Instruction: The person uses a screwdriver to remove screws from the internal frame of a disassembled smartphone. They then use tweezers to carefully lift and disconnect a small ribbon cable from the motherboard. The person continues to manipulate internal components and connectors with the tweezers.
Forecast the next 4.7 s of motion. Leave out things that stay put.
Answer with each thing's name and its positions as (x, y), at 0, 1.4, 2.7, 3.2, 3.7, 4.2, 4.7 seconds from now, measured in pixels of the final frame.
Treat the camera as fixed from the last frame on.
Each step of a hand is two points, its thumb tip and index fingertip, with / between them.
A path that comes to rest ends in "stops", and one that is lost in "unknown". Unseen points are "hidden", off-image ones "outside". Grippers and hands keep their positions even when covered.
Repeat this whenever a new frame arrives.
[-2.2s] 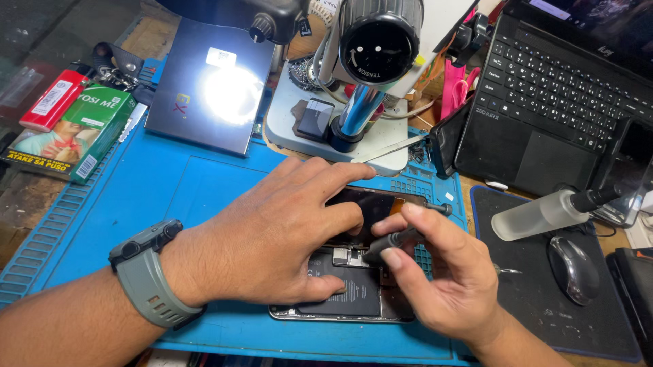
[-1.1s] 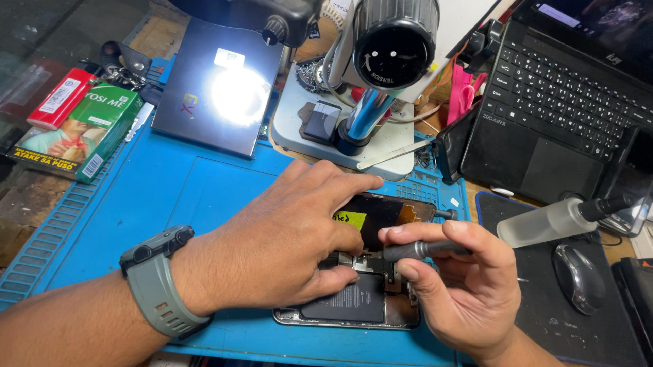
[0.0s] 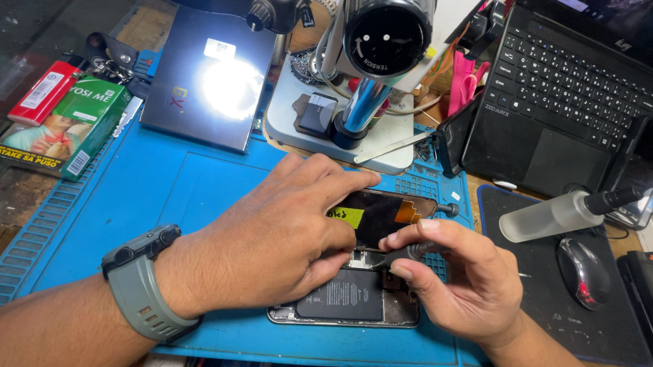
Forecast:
right hand: (399, 268)/(425, 220) (387, 286)/(411, 240) (417, 294)/(418, 237) (389, 291)/(405, 230) (397, 274)/(415, 222) (381, 279)/(408, 223) (396, 264)/(414, 210)

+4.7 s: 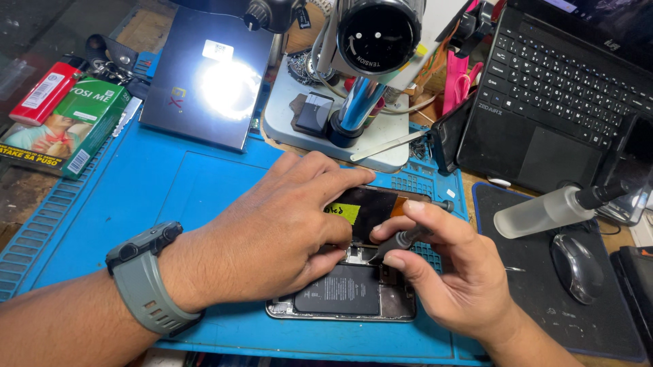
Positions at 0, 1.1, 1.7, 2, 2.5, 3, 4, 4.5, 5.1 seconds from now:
grey precision screwdriver: (400, 241) (410, 242) (419, 240) (399, 246) (396, 246) (387, 243) stops
right hand: (393, 261)/(410, 206) (406, 260)/(447, 226) (409, 257)/(454, 207) (390, 265)/(419, 213) (374, 270)/(407, 217) (388, 264)/(398, 211) (395, 264)/(402, 217) (391, 261)/(402, 206) (376, 275)/(401, 220)

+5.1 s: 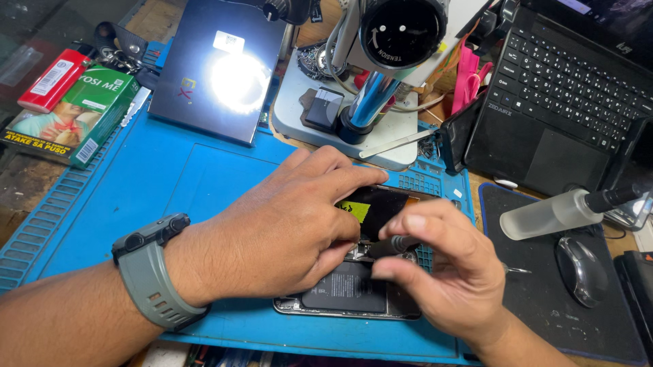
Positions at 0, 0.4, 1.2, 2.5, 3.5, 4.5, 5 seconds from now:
grey precision screwdriver: (394, 246) (397, 243) (421, 234) (395, 241) (388, 239) (386, 241) (390, 236)
left hand: (342, 256)/(352, 243) (341, 256)/(349, 243) (348, 258)/(351, 249) (353, 240)/(362, 222) (349, 239)/(359, 221) (350, 240)/(357, 224) (348, 241)/(362, 222)
right hand: (383, 274)/(413, 220) (391, 269)/(417, 207) (413, 252)/(462, 207) (382, 258)/(415, 217) (364, 264)/(397, 207) (389, 268)/(403, 225) (397, 265)/(412, 206)

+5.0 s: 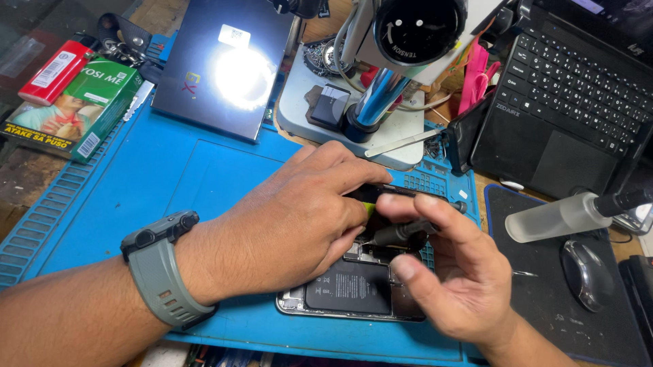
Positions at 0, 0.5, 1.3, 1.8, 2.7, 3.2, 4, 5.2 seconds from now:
grey precision screwdriver: (400, 234) (403, 239) (399, 234) (398, 233) (557, 214) (456, 183) (429, 189) (421, 187)
opened smartphone with hinged screen: (363, 266) (362, 266) (363, 265) (362, 265) (375, 274) (366, 274) (353, 281) (353, 281)
left hand: (358, 239)/(372, 221) (359, 238)/(370, 220) (360, 237)/(371, 220) (359, 237)/(366, 221) (355, 250)/(351, 246) (338, 343)/(331, 319) (350, 199)/(345, 194) (358, 209)/(351, 196)
right hand: (406, 265)/(424, 205) (403, 263)/(421, 204) (392, 263)/(419, 215) (386, 270)/(414, 210) (524, 220)/(622, 174) (439, 192)/(478, 149) (412, 202)/(441, 171) (409, 199)/(436, 173)

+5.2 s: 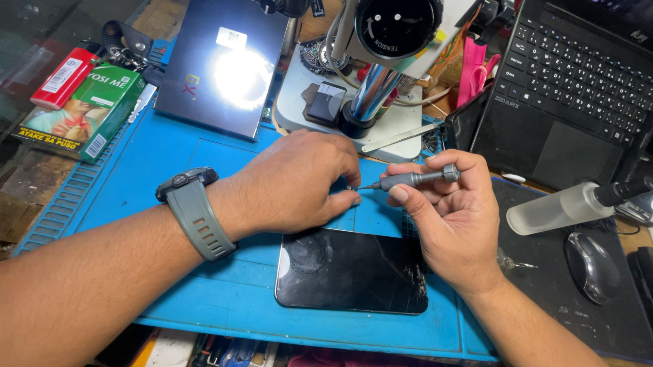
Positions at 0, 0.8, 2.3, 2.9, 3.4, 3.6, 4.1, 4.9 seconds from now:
grey precision screwdriver: (413, 178) (422, 187) (433, 204) (433, 204) (433, 204) (433, 204) (433, 204) hidden
opened smartphone with hinged screen: (351, 271) (376, 274) (377, 281) (376, 275) (375, 270) stops
thin metal tweezers: (400, 138) (400, 138) (419, 149) (535, 314) (455, 286) (456, 281) (439, 283) (438, 281)
left hand: (354, 202)/(347, 190) (356, 317)/(373, 249) (399, 268)/(384, 240) (371, 257)/(376, 243) (368, 232)/(404, 206) (372, 239)/(408, 200) (366, 300)/(406, 194) (364, 301)/(406, 193)
right hand: (404, 192)/(430, 165) (418, 212)/(429, 168) (419, 157)/(418, 146) outside/(555, 344) (477, 305)/(474, 279) (469, 293)/(475, 273) (451, 296)/(461, 278) (452, 294)/(460, 276)

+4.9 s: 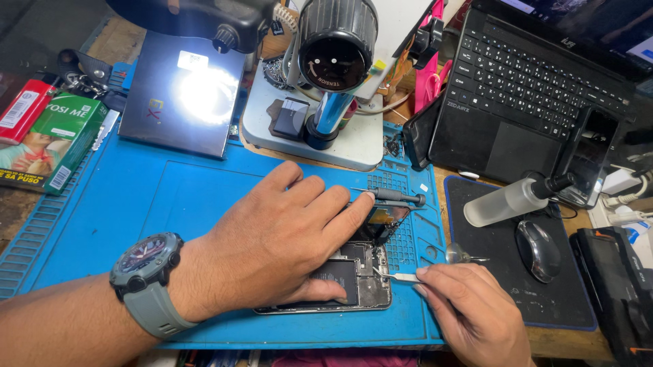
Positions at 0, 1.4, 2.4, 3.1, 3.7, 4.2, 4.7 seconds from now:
thin metal tweezers: (404, 277) (402, 286) (406, 280) (406, 286) (405, 286) (405, 288) (422, 278)
left hand: (334, 304)/(365, 199) (333, 302)/(367, 200) (351, 274)/(366, 201) stops
right hand: (418, 288)/(424, 270) (418, 301)/(421, 284) (417, 290)/(427, 274) (417, 293)/(428, 280) (415, 298)/(424, 285) (418, 301)/(425, 289) (414, 292)/(415, 264)

